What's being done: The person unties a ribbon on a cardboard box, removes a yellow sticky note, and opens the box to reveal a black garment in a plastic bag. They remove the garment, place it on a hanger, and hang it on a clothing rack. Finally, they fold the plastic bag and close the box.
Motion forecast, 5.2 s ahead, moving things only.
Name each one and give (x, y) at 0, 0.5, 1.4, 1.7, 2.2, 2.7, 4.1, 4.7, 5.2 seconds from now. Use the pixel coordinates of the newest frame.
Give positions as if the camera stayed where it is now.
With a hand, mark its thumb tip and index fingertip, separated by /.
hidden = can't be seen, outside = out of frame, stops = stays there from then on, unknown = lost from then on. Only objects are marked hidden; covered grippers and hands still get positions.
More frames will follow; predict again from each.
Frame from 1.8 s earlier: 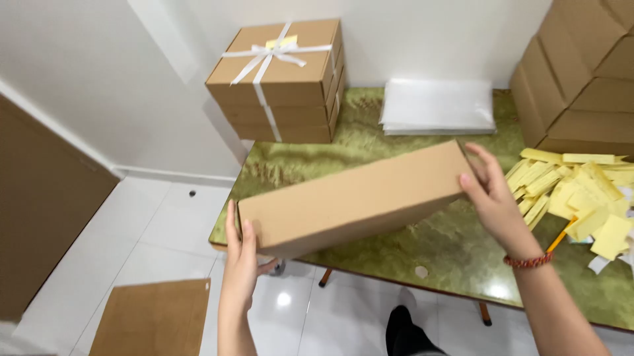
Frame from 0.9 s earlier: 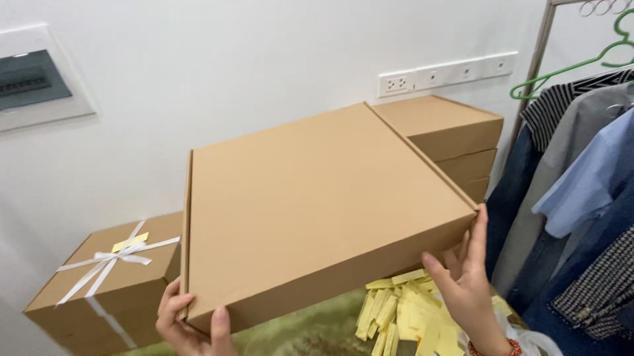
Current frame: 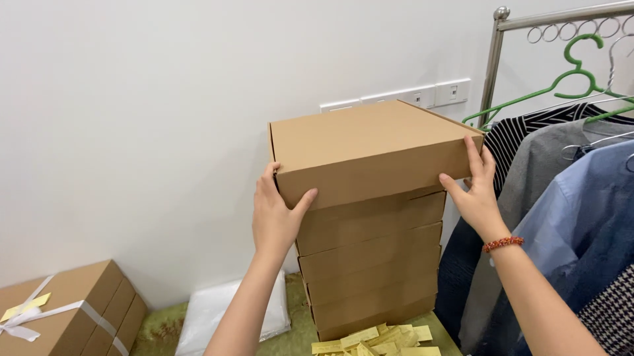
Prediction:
plain brown cardboard box: (374, 153) (360, 148) (334, 179) hidden hidden hidden hidden hidden hidden
brown cardboard gift box: (45, 311) (45, 311) (45, 311) (45, 311) (45, 311) (45, 311) outside outside outside
left hand: (316, 193)/(277, 166) (310, 184)/(274, 155) outside outside outside outside outside outside outside
right hand: (441, 175)/(466, 136) (430, 179)/(444, 142) (269, 341)/(277, 299) outside outside (66, 353)/outside outside outside outside

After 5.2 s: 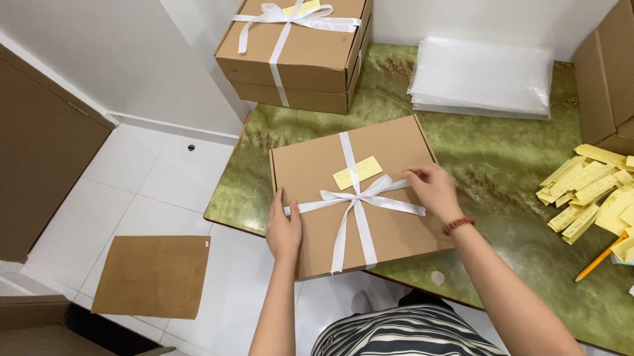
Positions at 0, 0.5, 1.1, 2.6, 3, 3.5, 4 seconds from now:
yellow sticky note: (358, 172) (356, 172) (374, 155) (381, 163) (385, 167) (384, 174) (385, 178)
left hand: (292, 204)/(281, 189) (291, 204)/(278, 191) (365, 174)/(363, 166) (375, 172)/(366, 146) (389, 178)/(381, 148) (388, 181)/(382, 165) (374, 178)/(375, 172)
right hand: (404, 175)/(405, 170) (375, 168)/(379, 167) (379, 151)/(378, 152) (399, 168)/(410, 136) (397, 173)/(400, 139) (396, 171)/(398, 145) (393, 172)/(390, 163)

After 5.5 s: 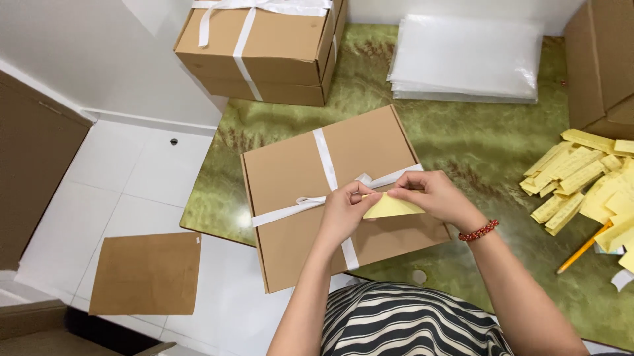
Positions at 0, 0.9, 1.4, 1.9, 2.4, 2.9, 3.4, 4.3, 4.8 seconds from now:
yellow sticky note: (392, 206) (586, 237) (625, 228) hidden hidden hidden hidden hidden hidden
white ribbon: (322, 200) (322, 200) (322, 200) (322, 200) (340, 196) (334, 196) (329, 195) (329, 198) (370, 186)
left hand: (374, 198)/(373, 196) (515, 219)/(504, 224) (448, 195)/(447, 203) (342, 218)/(337, 212) (339, 213)/(328, 205) (264, 208)/(262, 213) (257, 214)/(238, 210) (307, 215)/(309, 212) (309, 214)/(315, 211)
right hand: (393, 196)/(391, 194) (619, 262)/(616, 259) (590, 252)/(602, 250) (418, 206)/(414, 198) (361, 204)/(363, 196) (361, 199)/(366, 198) (375, 188)/(380, 187) (337, 222)/(342, 218) (505, 177)/(507, 166)

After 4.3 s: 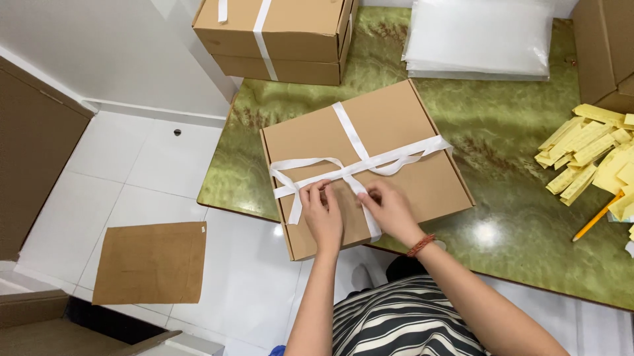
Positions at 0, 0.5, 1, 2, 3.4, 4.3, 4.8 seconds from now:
brown cardboard gift box: (365, 168) (365, 168) (365, 168) (365, 168) (378, 153) (392, 177) (389, 184)
white ribbon: (347, 173) (388, 161) (380, 160) (382, 149) (370, 145) (385, 166) (385, 163)
left hand: (328, 188)/(330, 185) (329, 187)/(334, 184) (339, 172)/(342, 167) (377, 123)/(383, 119) (317, 198)/(318, 200) (384, 170)/(372, 157) (395, 165)/(379, 155)
right hand: (356, 195)/(360, 192) (524, 144)/(526, 134) (457, 163)/(479, 143) (408, 174)/(430, 144) (472, 165)/(470, 179) (460, 181)/(462, 182) (461, 187)/(460, 183)

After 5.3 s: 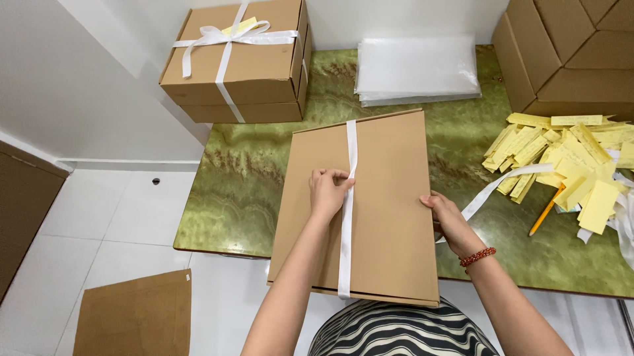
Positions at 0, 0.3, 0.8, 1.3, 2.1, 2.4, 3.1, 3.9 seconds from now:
brown cardboard gift box: (357, 206) (360, 205) (383, 205) (408, 139) (339, 159) stops
white ribbon: (350, 183) (342, 175) (258, 194) (286, 250) (267, 262) (285, 287) (359, 352) (364, 304)
left hand: (354, 182)/(346, 178) (345, 167)/(336, 160) (240, 167)/(220, 167) (183, 227)/(153, 237) (217, 244)/(231, 235) (230, 278)/(249, 272) (345, 330)/(344, 318) outside
right hand: (420, 196)/(421, 193) (421, 197)/(423, 193) (453, 188)/(441, 192) (452, 150)/(449, 155) (372, 198)/(378, 218) (410, 226)/(406, 227) (383, 332)/(366, 338) (384, 294)/(364, 290)

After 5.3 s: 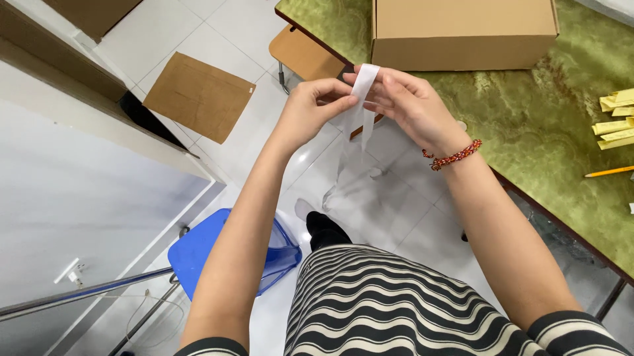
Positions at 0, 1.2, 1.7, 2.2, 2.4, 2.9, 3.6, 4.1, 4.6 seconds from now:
white ribbon: (363, 94) (378, 122) (346, 141) (374, 136) (394, 132) (385, 113) (388, 99) (379, 105) (379, 108)
left hand: (356, 99)/(358, 101) (396, 122)/(410, 102) (327, 94)/(339, 78) (366, 121)/(376, 125) (381, 139)/(424, 168) (407, 152)/(391, 108) (378, 141)/(373, 133) (387, 140)/(362, 115) (403, 139)/(376, 107)
right hand: (385, 78)/(355, 72) (390, 121)/(374, 120) (367, 161)/(350, 190) (376, 117)/(354, 107) (403, 92)/(383, 74) (399, 97)/(377, 95) (403, 75)/(380, 75) (391, 82)/(368, 82) (389, 91)/(368, 91)

